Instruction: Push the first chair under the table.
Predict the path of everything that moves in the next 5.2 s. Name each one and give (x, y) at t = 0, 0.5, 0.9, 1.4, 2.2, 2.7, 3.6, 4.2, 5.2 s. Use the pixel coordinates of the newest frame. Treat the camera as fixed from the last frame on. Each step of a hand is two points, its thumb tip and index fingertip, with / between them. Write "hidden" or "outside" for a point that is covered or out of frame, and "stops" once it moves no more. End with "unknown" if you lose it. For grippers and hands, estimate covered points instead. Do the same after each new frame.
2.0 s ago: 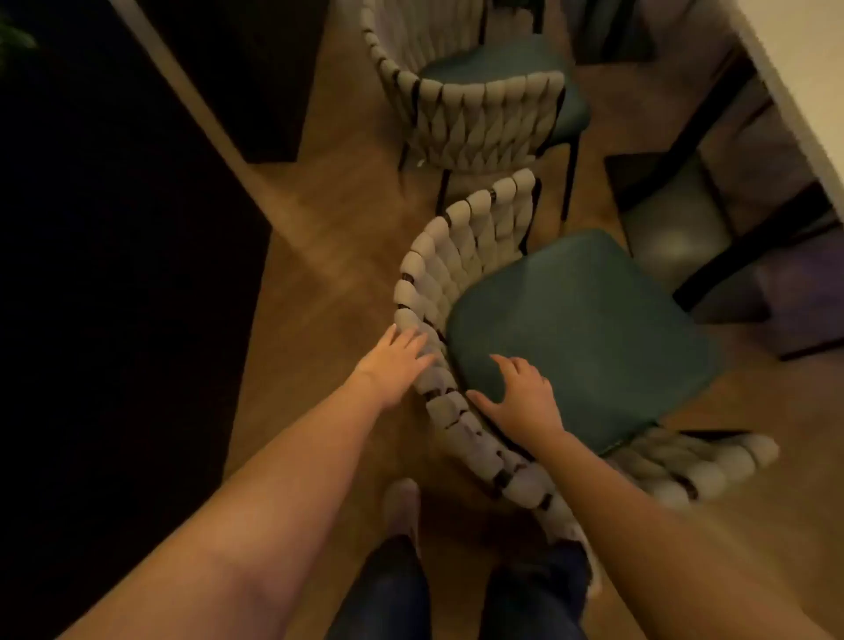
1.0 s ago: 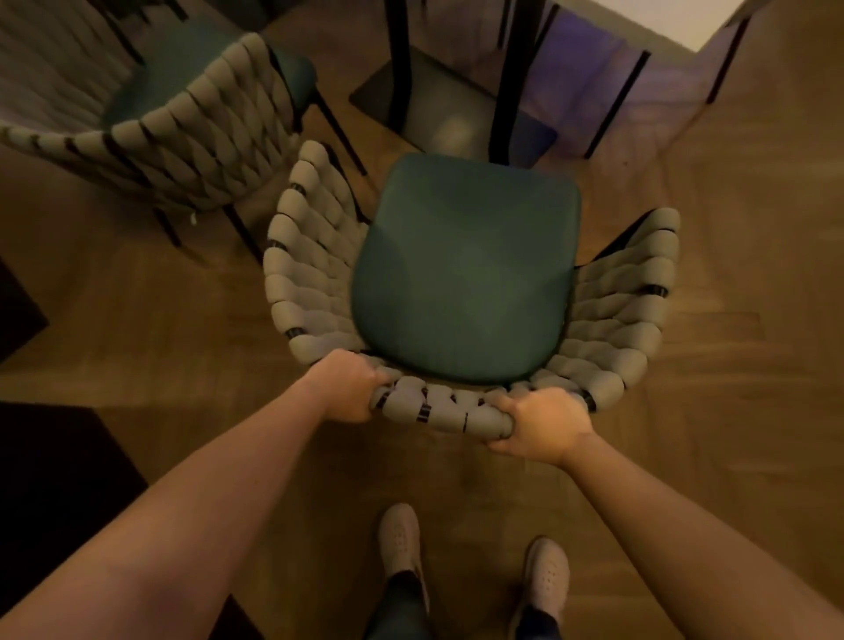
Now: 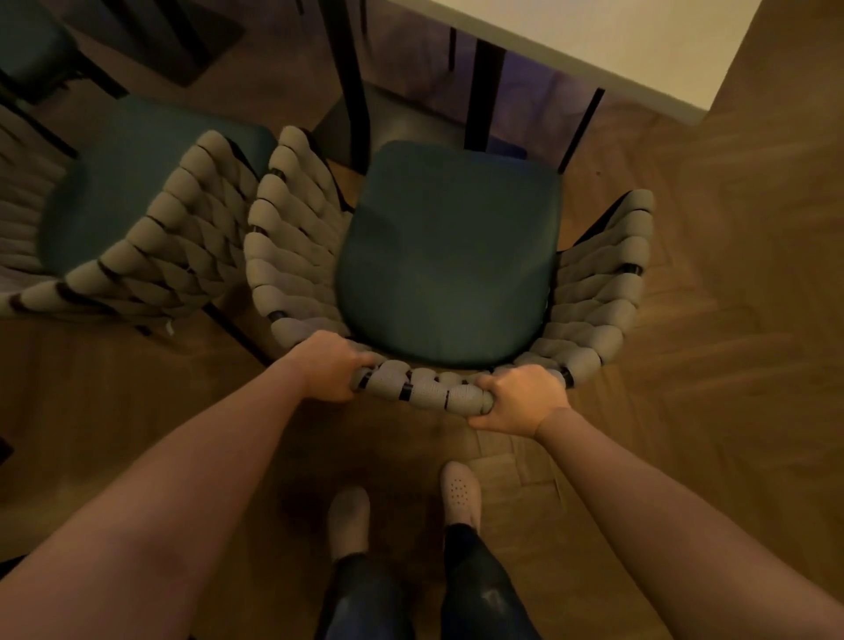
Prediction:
woven chair with teal seat: (446, 271) (425, 236) (409, 219) (418, 216) (426, 218) (438, 206) (419, 169) (410, 139) (428, 130)
left hand: (373, 379)/(389, 357) (343, 330)/(368, 309) (327, 308)/(350, 291) (320, 237)/(314, 229) (271, 190)/(247, 186) (287, 147)/(260, 145) (267, 157)/(224, 122) (258, 108)/(216, 74) (181, 185)/(164, 152)
right hand: (464, 409)/(472, 387) (425, 367)/(437, 346) (399, 347)/(413, 326) (476, 273)/(485, 282) (564, 287)/(586, 302) (557, 270)/(579, 286) (520, 207)/(539, 218) (499, 160)/(516, 173) (302, 153)/(345, 140)

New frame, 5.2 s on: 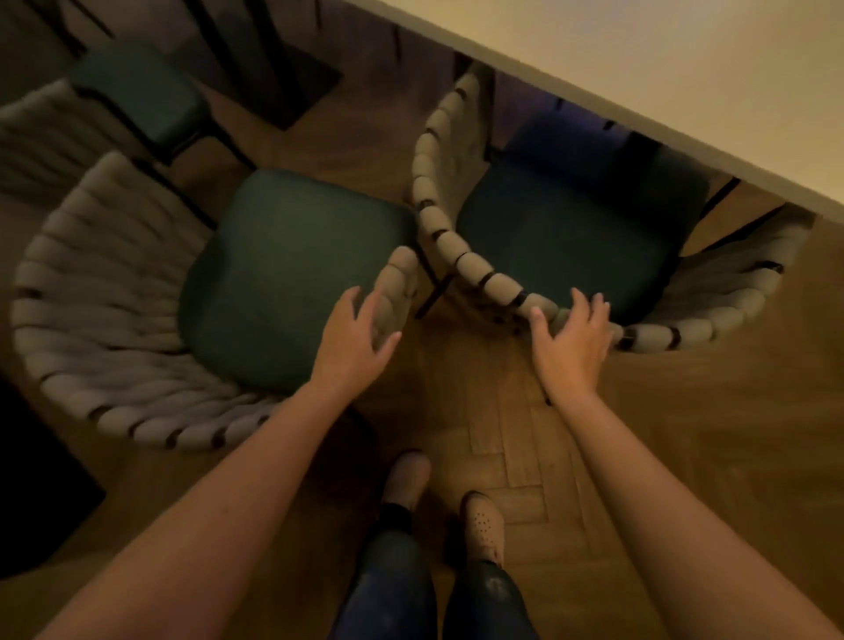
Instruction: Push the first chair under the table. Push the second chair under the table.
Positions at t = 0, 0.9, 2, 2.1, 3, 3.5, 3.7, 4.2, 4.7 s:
woven chair with teal seat: (257, 290) (279, 292) (261, 214) (262, 204) (237, 158) (228, 150) (228, 150) (229, 139) (235, 124)
left hand: (397, 333)/(375, 291) (96, 429)/(121, 387) (127, 293)/(142, 285) (133, 280)/(147, 273) (112, 208)/(128, 203) (117, 155)/(128, 148) (86, 115)/(72, 88) (93, 103)/(79, 122) (99, 105)/(89, 122)
right hand: (537, 308)/(577, 289) (159, 450)/(183, 416) (184, 305)/(201, 297) (189, 293)/(205, 285) (151, 228)/(174, 222) (212, 186)/(229, 205) (278, 181)/(300, 154) (314, 183)/(335, 193) (325, 135)/(345, 138)

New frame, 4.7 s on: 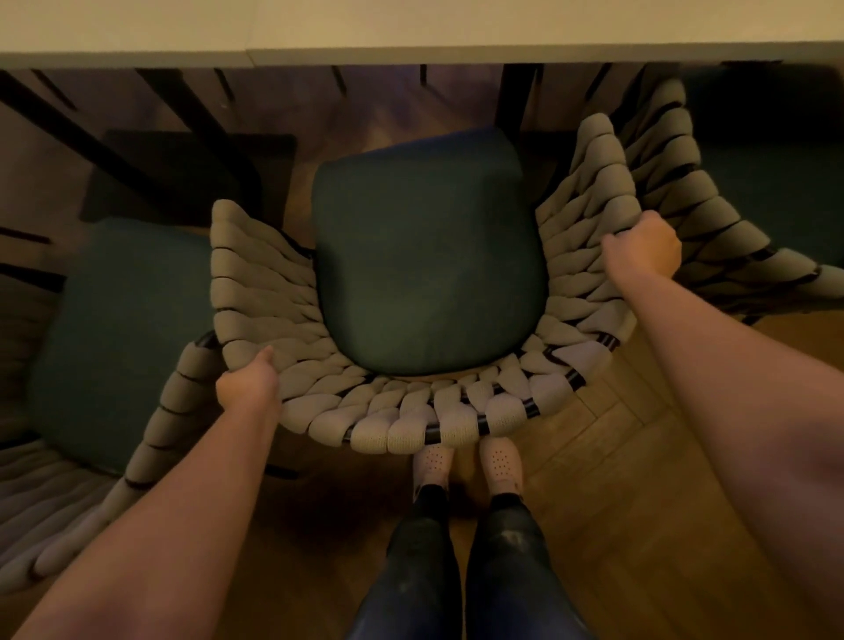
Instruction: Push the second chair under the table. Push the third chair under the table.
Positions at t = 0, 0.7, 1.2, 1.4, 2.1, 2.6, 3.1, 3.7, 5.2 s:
woven chair with teal seat: (430, 271) (447, 266) (452, 255) (458, 230) (451, 184) (452, 184) (418, 179) stops
woven chair with teal seat: (105, 356) (105, 356) (105, 356) (105, 356) (105, 356) (105, 356) (105, 356) (105, 356) (143, 270)
left hand: (271, 345)/(251, 371) (325, 329)/(263, 332) (390, 429)/(394, 402) (400, 365)/(403, 346) (367, 285)/(383, 263) (371, 299)/(372, 242) (184, 454)/(129, 400) outside (50, 419)/(67, 388)
right hand: (613, 232)/(633, 223) (524, 325)/(530, 299) (496, 415)/(491, 380) (489, 372)/(491, 348) (453, 303)/(462, 287) (452, 312)/(465, 288) (240, 411)/(229, 348) outside (121, 403)/(128, 382)

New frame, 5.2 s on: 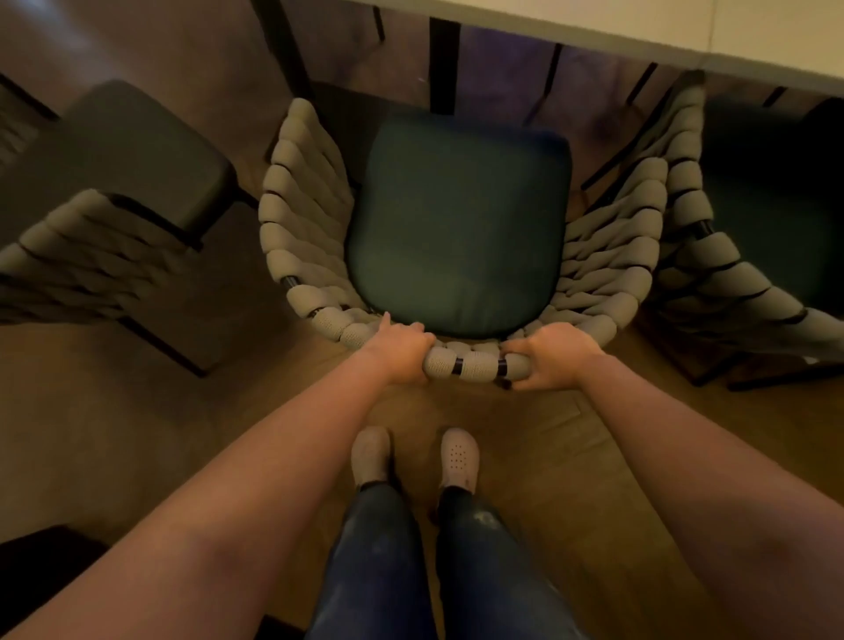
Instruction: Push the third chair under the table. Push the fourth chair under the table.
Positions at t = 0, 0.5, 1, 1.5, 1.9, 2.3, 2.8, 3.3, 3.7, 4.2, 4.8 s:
woven chair with teal seat: (456, 240) (457, 240) (460, 238) (455, 216) (465, 197) (473, 171) (480, 168) (478, 172) (480, 170) (467, 163) (467, 163)
left hand: (433, 378)/(432, 348) (314, 271)/(272, 270) (314, 269)/(285, 273) (306, 205)/(273, 202) (311, 167)/(287, 171) (326, 140)/(301, 143) (340, 143)/(314, 147) (338, 149)/(311, 151) (344, 139)/(308, 154) (236, 239)/(220, 229) outside
right hand: (504, 379)/(500, 357) (579, 326)/(599, 303) (559, 331)/(573, 312) (537, 305)/(548, 291) (538, 266)/(554, 253) (553, 228)/(561, 220) (572, 213)/(576, 207) (572, 214)/(585, 204) (534, 203)/(564, 198) (251, 209)/(274, 183) outside

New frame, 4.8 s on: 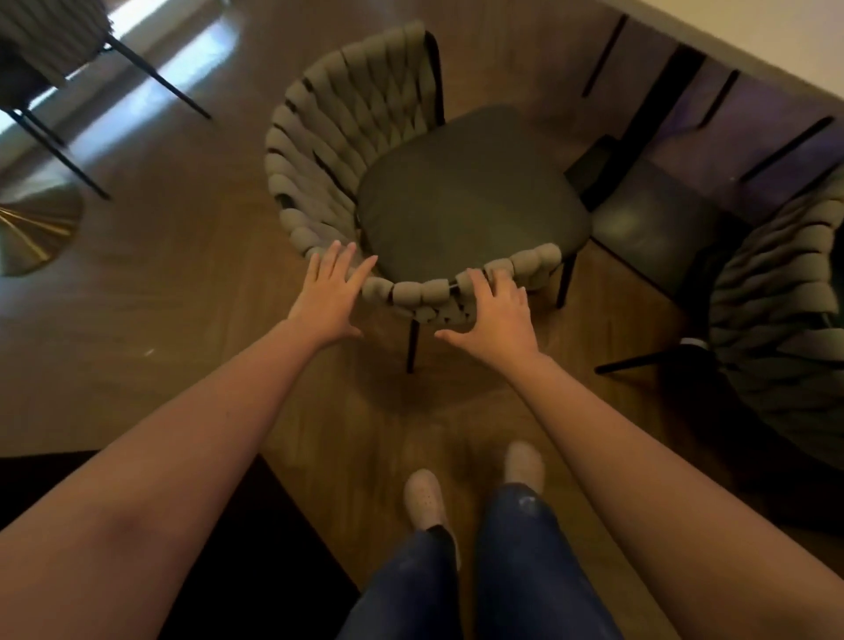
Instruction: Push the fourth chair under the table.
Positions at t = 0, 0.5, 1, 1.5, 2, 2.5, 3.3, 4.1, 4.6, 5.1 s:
woven chair with olive-grey seat: (442, 205) (442, 205) (442, 205) (457, 212) (506, 193) (529, 184) (527, 174) (549, 148) (559, 136) (578, 154)
left hand: (362, 334)/(371, 252) (298, 268)/(327, 200) (277, 204)/(321, 198) (307, 207)/(323, 216) (388, 214)/(402, 222) (430, 215)/(440, 224) (408, 125)/(396, 131) (438, 142)/(410, 131) (473, 161)/(468, 132) (473, 197)/(486, 195)
right hand: (438, 329)/(475, 265) (339, 276)/(373, 211) (290, 260)/(348, 227) (329, 256)/(340, 247) (432, 258)/(437, 250) (479, 261)/(480, 250) (548, 261)/(560, 286) (622, 239)/(640, 264) (553, 231)/(594, 243) (535, 250)/(542, 245)

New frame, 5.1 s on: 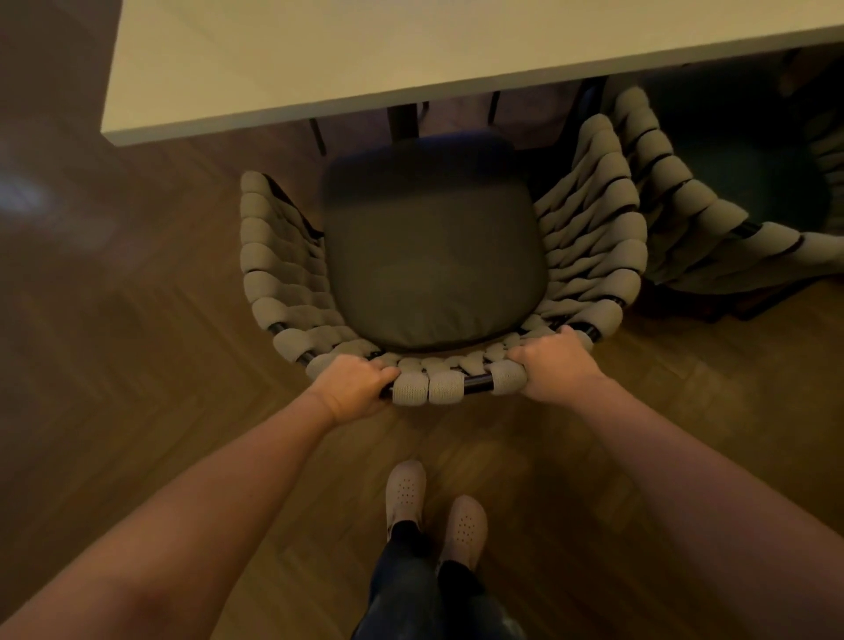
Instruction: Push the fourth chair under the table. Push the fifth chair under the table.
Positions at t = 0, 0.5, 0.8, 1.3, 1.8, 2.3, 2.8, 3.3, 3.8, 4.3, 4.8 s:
woven chair with olive-grey seat: (435, 253) (441, 214) (440, 207) (450, 209) (450, 209) (450, 209) hidden hidden hidden hidden hidden
left hand: (399, 387)/(403, 368) (397, 318)/(406, 296) (399, 316)/(415, 289) (385, 344)/(390, 284) (148, 333)/(125, 284) outside outside outside outside outside outside
right hand: (507, 380)/(504, 367) (504, 318)/(499, 308) (504, 316)/(496, 300) (485, 346)/(480, 277) (172, 310)/(163, 243) outside outside outside outside outside outside

